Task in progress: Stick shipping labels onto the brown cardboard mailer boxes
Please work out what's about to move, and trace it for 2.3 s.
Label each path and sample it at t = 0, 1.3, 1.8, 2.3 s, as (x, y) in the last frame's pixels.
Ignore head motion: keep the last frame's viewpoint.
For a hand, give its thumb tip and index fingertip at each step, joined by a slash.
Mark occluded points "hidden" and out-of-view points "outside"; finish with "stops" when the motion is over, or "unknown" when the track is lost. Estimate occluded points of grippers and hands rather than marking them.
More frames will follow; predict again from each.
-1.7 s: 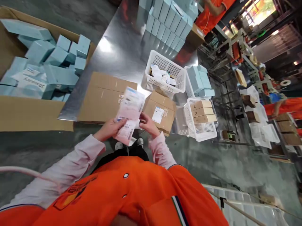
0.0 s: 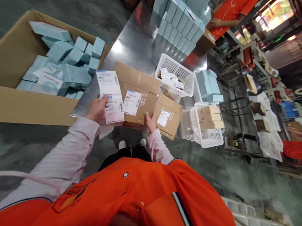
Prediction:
strip of shipping labels: (110, 97) (115, 132) (105, 111) (123, 106)
flat brown cardboard mailer box: (137, 95) (165, 116) (165, 116) hidden
flat brown cardboard mailer box: hidden (120, 101) (124, 101) (162, 111)
left hand: (110, 96)/(114, 101) (117, 140)/(114, 141) (102, 103)/(100, 105) (125, 107)/(129, 109)
right hand: (149, 113)/(153, 109) (120, 96)/(125, 88) (134, 115)/(136, 111) (166, 122)/(174, 118)

